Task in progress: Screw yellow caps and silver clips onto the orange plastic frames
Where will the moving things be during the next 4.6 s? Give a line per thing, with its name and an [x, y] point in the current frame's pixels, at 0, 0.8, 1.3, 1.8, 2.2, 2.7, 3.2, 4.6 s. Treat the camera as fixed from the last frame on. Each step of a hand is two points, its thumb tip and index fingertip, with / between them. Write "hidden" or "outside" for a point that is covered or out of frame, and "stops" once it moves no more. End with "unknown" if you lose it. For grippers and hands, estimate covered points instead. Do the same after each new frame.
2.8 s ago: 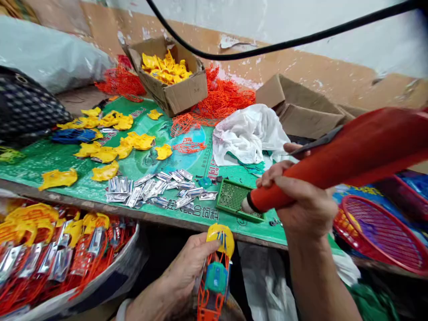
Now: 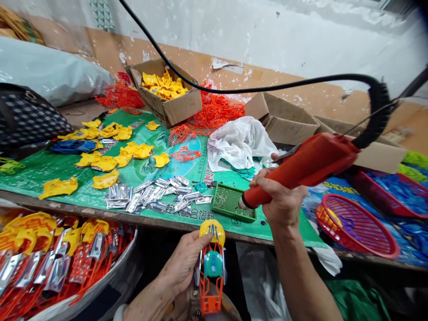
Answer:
red electric screwdriver: [302, 168] [288, 158] [296, 91] stops
orange toy frame with yellow cap: [212, 265] [213, 262] [210, 235] [218, 248] [218, 246] [217, 249] [217, 252] [213, 269]
left hand: [219, 234]/[220, 241] [216, 232]/[216, 244] [207, 249]/[217, 244] [217, 272]/[230, 250] [218, 272]/[231, 249] [221, 274]/[230, 251] [218, 277]/[232, 256] [220, 258]/[220, 272]
right hand: [259, 177]/[267, 172] [253, 165]/[259, 165] [221, 243]/[237, 205] [227, 281]/[246, 239] [225, 273]/[242, 237] [224, 275]/[240, 239] [222, 282]/[238, 241] [219, 249]/[225, 254]

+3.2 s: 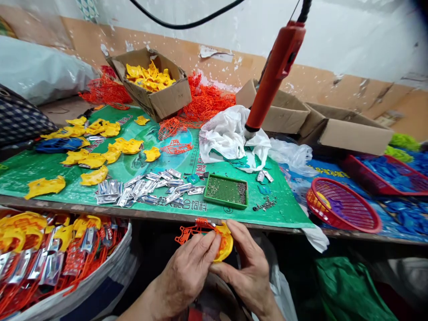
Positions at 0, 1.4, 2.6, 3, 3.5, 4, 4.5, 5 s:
red electric screwdriver: [274, 78] [274, 78] [274, 78] [256, 110] [251, 148] [247, 158] [247, 163] [240, 170]
orange toy frame with yellow cap: [207, 237] [205, 253] stops
left hand: [208, 260]/[221, 240] [211, 243]/[212, 256] [205, 223]/[210, 229] [206, 224]/[210, 231] [207, 223]/[211, 227] stops
right hand: [213, 264]/[227, 225] [209, 234]/[216, 239] [289, 114]/[314, 93] [241, 111]/[252, 103] [218, 173]/[223, 160] [213, 183]/[219, 183] [210, 190]/[216, 196] [203, 194]/[211, 193]

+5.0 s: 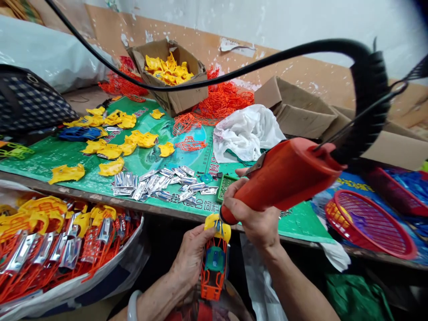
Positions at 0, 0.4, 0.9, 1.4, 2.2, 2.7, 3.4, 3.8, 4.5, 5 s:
red electric screwdriver: [281, 180] [333, 162] [305, 144] [284, 144] [282, 142] [341, 161] [316, 189] [310, 195] [303, 200] [349, 171]
orange toy frame with yellow cap: [215, 257] [213, 250] [213, 250] [216, 248] [218, 250] [220, 248] stops
right hand: [225, 198]/[235, 198] [260, 180]/[276, 162] [265, 153]/[270, 156] [254, 150]/[260, 152] [252, 150]/[259, 147] [275, 179]/[284, 157] [257, 199]/[272, 172] [252, 204]/[268, 178] [248, 207]/[256, 194] [276, 181]/[285, 181]

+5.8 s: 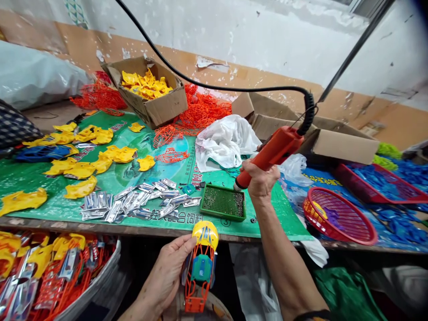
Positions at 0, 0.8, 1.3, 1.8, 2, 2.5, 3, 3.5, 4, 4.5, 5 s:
red electric screwdriver: [270, 155] [265, 156] [287, 156] [261, 189] [260, 190] [260, 192] [266, 193] [260, 192] [258, 193] [244, 198] [311, 185]
left hand: [201, 237]/[202, 240] [202, 238]/[204, 249] [204, 239]/[206, 250] [204, 241]/[207, 251] [205, 241]/[206, 251] [205, 241]/[205, 250] [206, 240]/[206, 248] [205, 239]/[207, 249] [207, 239]/[206, 249] [207, 241]/[204, 249] [201, 256]/[204, 253]
right hand: [244, 161]/[252, 161] [239, 163]/[248, 163] [251, 171]/[261, 157] [219, 211]/[232, 180] [217, 211]/[230, 180] [215, 214]/[225, 187] [216, 214]/[228, 188] [215, 212]/[219, 209] [205, 217]/[212, 215] [197, 219]/[203, 218] [248, 201]/[263, 186]

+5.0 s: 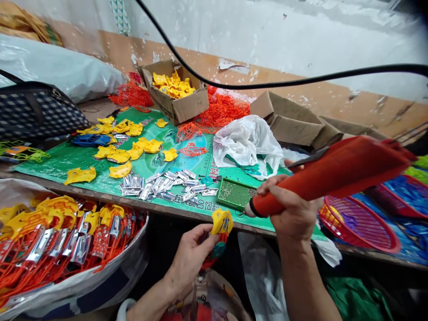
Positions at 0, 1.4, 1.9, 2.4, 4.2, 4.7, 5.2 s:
red electric screwdriver: [331, 175] hidden hidden hidden [274, 134] [297, 132] [309, 115]
orange toy frame with yellow cap: [217, 237] [192, 252] [137, 244] [90, 252] hidden hidden hidden
bare orange plastic frame: [192, 151] [192, 151] [192, 151] [192, 151] [192, 151] [192, 151] [186, 137]
left hand: [219, 235]/[221, 234] [186, 224]/[191, 227] [132, 224]/[137, 222] [79, 230]/[84, 228] [123, 227]/[122, 222] [184, 163]/[188, 159] [190, 145]/[188, 146]
right hand: [270, 186]/[284, 175] [224, 217]/[227, 188] [156, 188]/[172, 172] [92, 174]/[120, 154] [233, 162]/[236, 164] [246, 157]/[250, 159] [254, 157]/[297, 144]

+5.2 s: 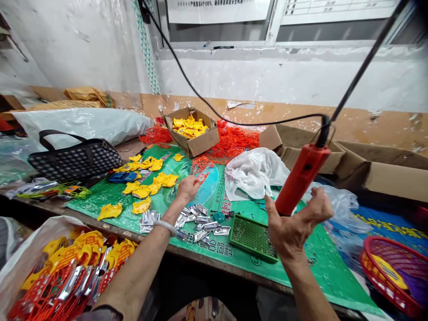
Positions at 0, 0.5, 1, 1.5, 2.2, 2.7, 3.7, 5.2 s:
red electric screwdriver: [300, 180] [262, 155] stops
bare orange plastic frame: [199, 172] [190, 228] [192, 236] [197, 237] [204, 241] [205, 243] [206, 246] [210, 256]
teal plastic canopy piece: [218, 217] [218, 218] [215, 224] [211, 234] [217, 242] [215, 245] [213, 247] [214, 254]
left hand: [203, 180]/[202, 179] [179, 223]/[182, 223] [183, 241]/[185, 234] [192, 229]/[200, 225] [202, 233]/[203, 226] [206, 237]/[206, 226] [208, 240]/[209, 233] [215, 253]/[216, 238]
right hand: [265, 198]/[309, 186] [221, 219]/[224, 217] [215, 217]/[220, 214] [217, 244]/[212, 231] [223, 252]/[217, 239] [220, 253]/[214, 243] [214, 253]/[211, 240] [230, 259]/[237, 231]

